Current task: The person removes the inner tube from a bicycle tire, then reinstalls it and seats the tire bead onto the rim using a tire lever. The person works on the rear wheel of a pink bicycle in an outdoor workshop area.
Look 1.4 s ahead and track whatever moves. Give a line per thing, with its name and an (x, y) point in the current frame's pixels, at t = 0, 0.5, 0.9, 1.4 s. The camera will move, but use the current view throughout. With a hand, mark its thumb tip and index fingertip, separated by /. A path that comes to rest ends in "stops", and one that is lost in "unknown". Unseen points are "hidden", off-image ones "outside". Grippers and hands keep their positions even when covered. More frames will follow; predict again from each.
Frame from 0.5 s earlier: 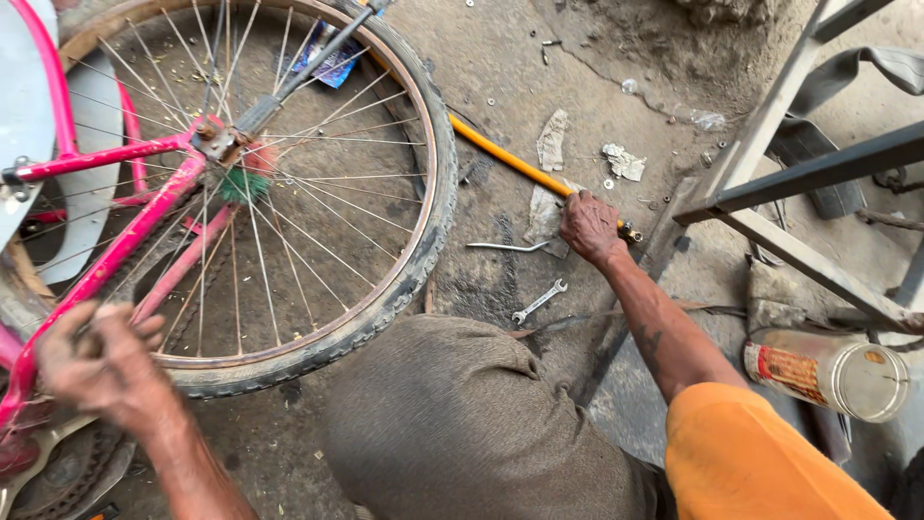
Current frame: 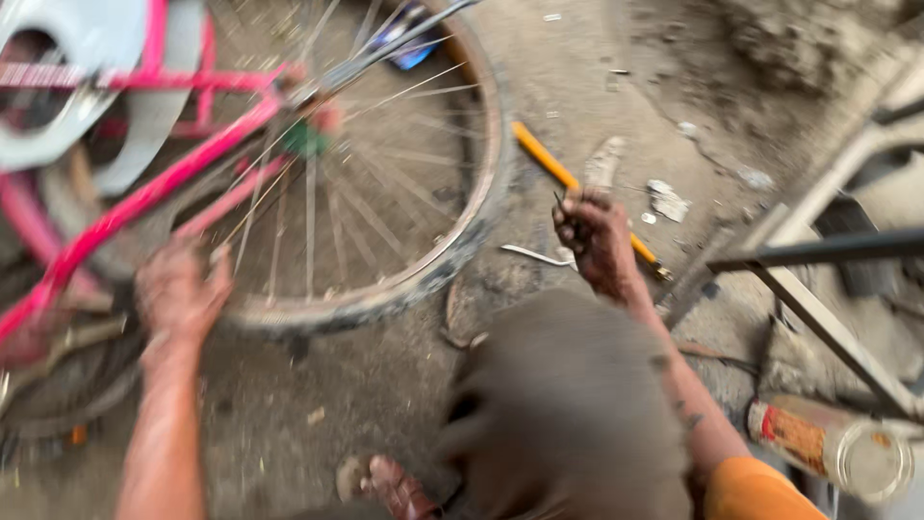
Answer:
small metal valve piece: (559, 204) (361, 253) (355, 277) (355, 280)
left hand: (226, 247)/(207, 240) (270, 243)/(236, 224) (276, 237)/(242, 222) (272, 236)/(247, 222)
right hand: (568, 203)/(568, 201) (371, 240)/(362, 237) (353, 263)/(344, 251) (352, 267)/(347, 254)

